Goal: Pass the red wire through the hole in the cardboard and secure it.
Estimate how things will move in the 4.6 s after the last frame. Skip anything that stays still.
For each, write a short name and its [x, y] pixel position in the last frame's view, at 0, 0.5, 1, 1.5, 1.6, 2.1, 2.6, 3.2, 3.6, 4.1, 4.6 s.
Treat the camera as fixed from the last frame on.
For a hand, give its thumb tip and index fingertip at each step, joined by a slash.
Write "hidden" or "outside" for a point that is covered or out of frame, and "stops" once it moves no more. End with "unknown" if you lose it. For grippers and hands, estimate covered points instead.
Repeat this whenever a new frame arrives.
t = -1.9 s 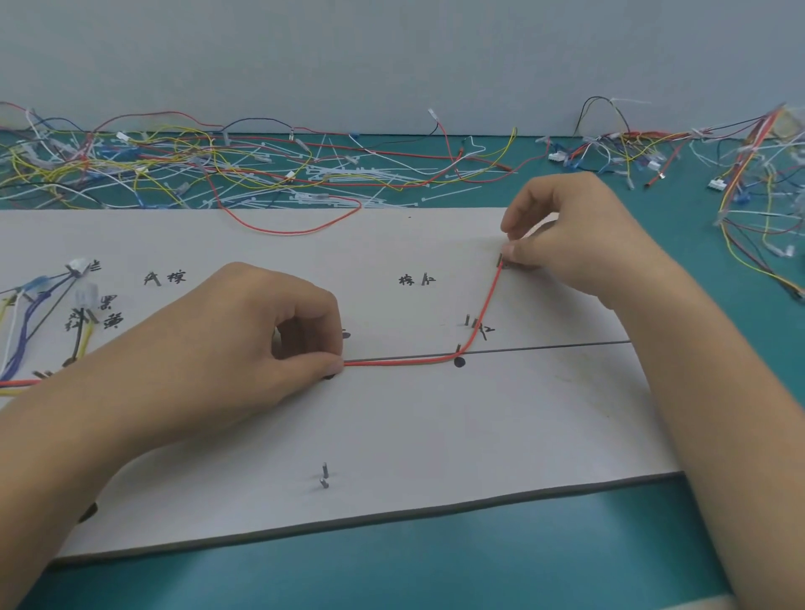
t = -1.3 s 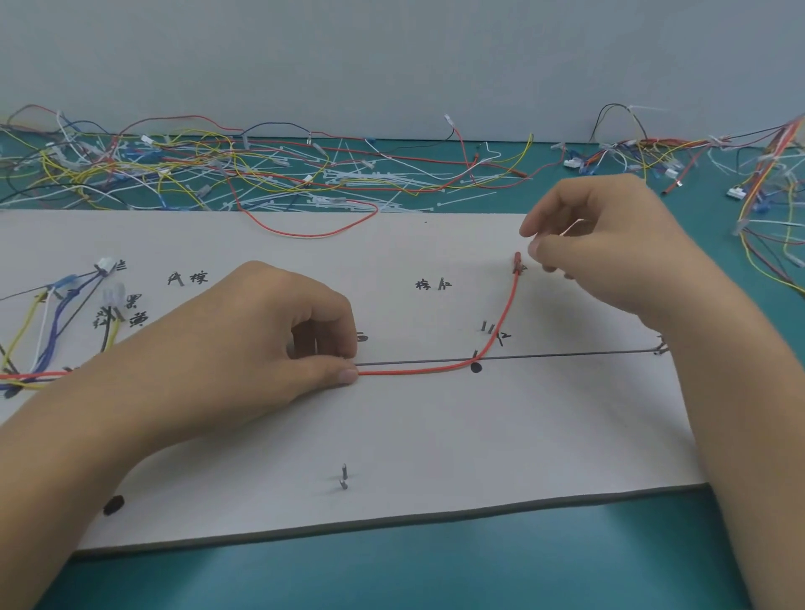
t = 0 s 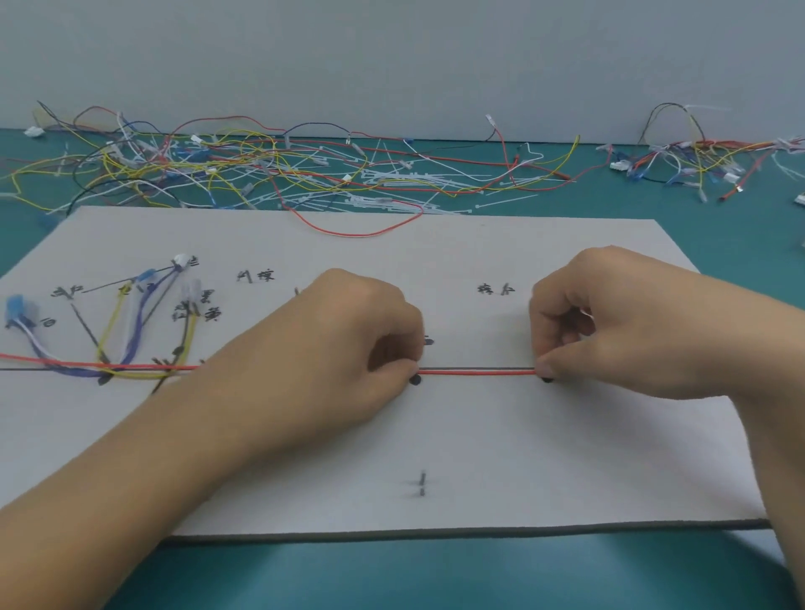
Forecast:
red wire with blue and red terminals: [434, 372] [495, 387] [314, 365] [354, 381] [377, 382] [384, 371] [382, 374] [394, 374] [410, 374] stops
left hand: [405, 366]/[409, 376] [478, 365]/[494, 345] [22, 360]/[18, 331] [49, 377]/[62, 355] [70, 383]/[82, 360] [111, 358]/[123, 355] [98, 360]/[113, 350] [256, 253]/[259, 258] [245, 251]/[245, 257] [237, 251]/[240, 256] [220, 248]/[227, 251]
right hand: [536, 365]/[541, 363] [574, 308]/[562, 288] [318, 360]/[314, 344] [380, 361]/[382, 380] [395, 366]/[399, 378] [390, 367]/[409, 373] [399, 364]/[413, 375] [410, 375]/[382, 369] [431, 370]/[373, 365] [440, 352]/[386, 357] [436, 348]/[389, 359]

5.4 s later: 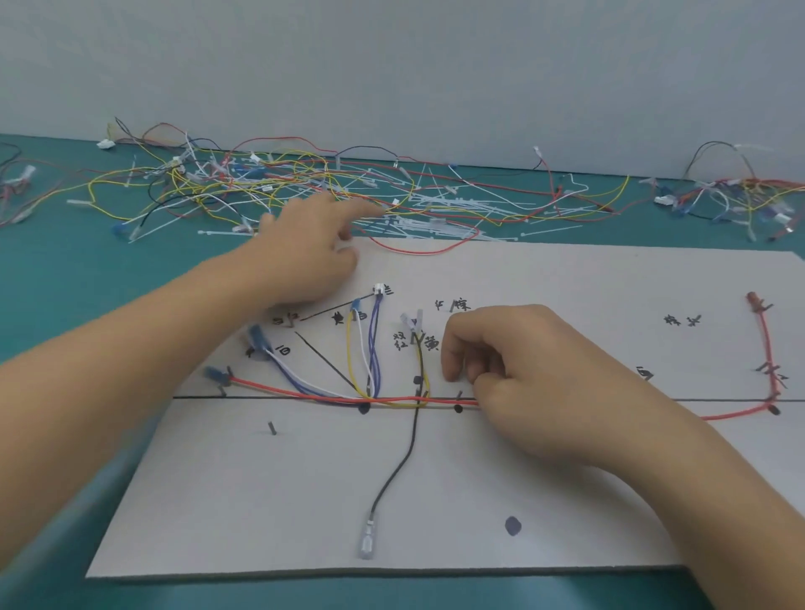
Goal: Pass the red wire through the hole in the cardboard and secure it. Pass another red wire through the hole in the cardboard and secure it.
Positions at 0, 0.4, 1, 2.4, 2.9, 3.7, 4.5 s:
thin red wire with dark lead: [420, 253] [405, 133] [463, 252] [598, 105] [550, 253] [530, 136] [531, 210]
tangled bunch of multicolored wires: [279, 182] [279, 182] [279, 182] [308, 191] [308, 190] [292, 192] [320, 188]
left hand: [355, 246]/[383, 216] [362, 144]/[362, 161] [435, 296]/[459, 274] [277, 188]/[292, 186] [286, 178]/[284, 190] [252, 189]/[259, 193] [354, 220]/[361, 202]
right hand: [497, 373]/[454, 378] [496, 375]/[457, 376] [487, 319]/[464, 254] [616, 135]/[609, 84] [538, 159]/[541, 170] [535, 132]/[565, 138] [554, 127]/[578, 141]

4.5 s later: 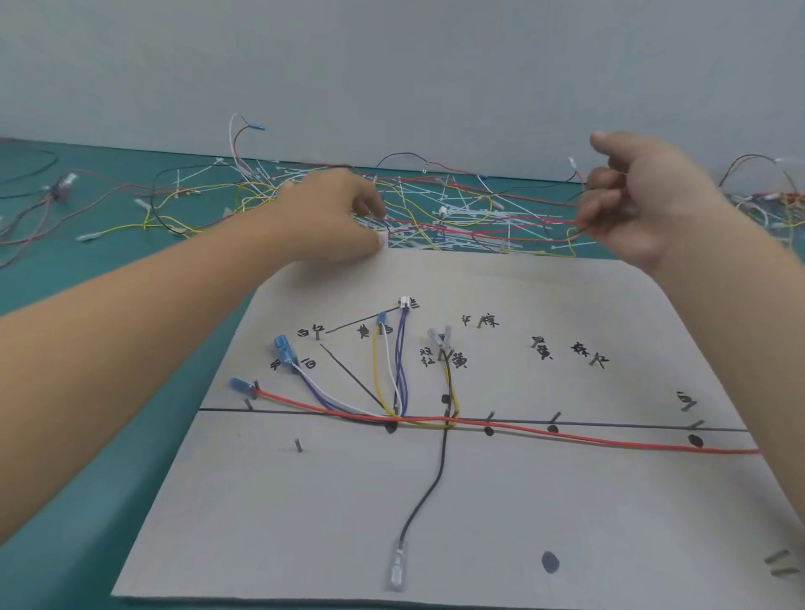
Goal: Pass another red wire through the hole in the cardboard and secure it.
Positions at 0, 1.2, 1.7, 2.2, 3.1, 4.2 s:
thin red wire with dark lead: [560, 224] [654, 283] stops
red wire with clear connector and brown lead: hidden hidden hidden hidden [503, 279] [414, 172]
left hand: [379, 231]/[386, 213] [127, 228]/[134, 181] unknown
right hand: [589, 140]/[615, 155] [530, 221]/[516, 185] unknown

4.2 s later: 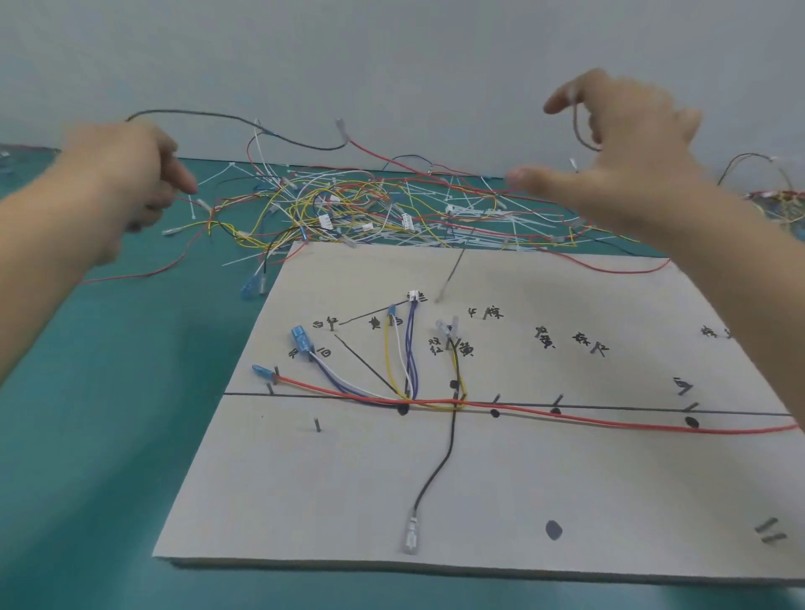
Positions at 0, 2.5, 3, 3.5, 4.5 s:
red wire with clear connector and brown lead: [421, 172] hidden hidden [513, 367] [516, 350]

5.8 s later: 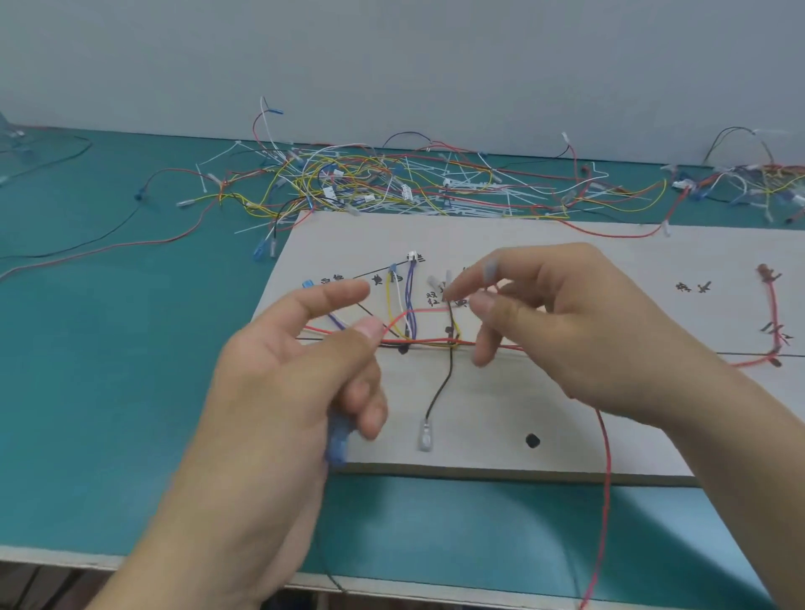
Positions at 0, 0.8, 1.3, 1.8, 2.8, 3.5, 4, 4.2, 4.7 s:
red wire with clear connector and brown lead: [459, 304] [482, 351] [511, 345] [515, 351] [508, 351] [508, 325] [511, 326] [512, 323] [495, 315]
left hand: [392, 339]/[383, 301] [296, 335]/[308, 326] [324, 373]/[331, 370] [362, 346]/[337, 339] [399, 333]/[405, 333] [425, 331]/[445, 331] [430, 336]/[464, 294] [433, 334]/[468, 293] [434, 340]/[459, 294]
right hand: [482, 291]/[460, 306] [493, 353]/[496, 356] [519, 334]/[517, 343] [518, 345]/[523, 350] [513, 351]/[507, 344] [511, 309]/[518, 317] [512, 309]/[516, 314] [513, 306]/[512, 311] [499, 294]/[514, 307]

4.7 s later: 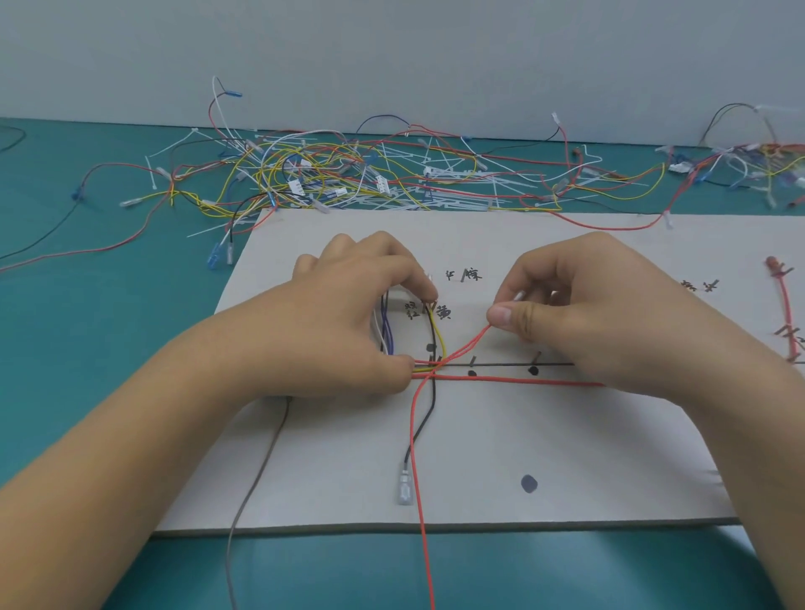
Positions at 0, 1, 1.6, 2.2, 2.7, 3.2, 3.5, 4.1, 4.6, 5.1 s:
red wire with clear connector and brown lead: [483, 332] [446, 318] [451, 326] [394, 293] [399, 325] [436, 398] [460, 385] [480, 397] [494, 373] [511, 375]
left hand: [413, 365]/[442, 307] [429, 370]/[448, 359] [416, 336]/[425, 345] [344, 274]/[363, 279] [342, 330]/[360, 347] [400, 429]/[410, 433] [443, 378]/[443, 382] [450, 373]/[430, 344] [447, 369]/[462, 346] [479, 362]/[479, 366]
right hand: [487, 307]/[504, 322] [436, 278]/[460, 290] [442, 279]/[468, 291] [427, 282]/[458, 290] [428, 283]/[440, 288] [460, 291]/[438, 275] [476, 411]/[481, 383] [539, 435]/[502, 411] [558, 369]/[585, 364] [548, 362]/[547, 364]

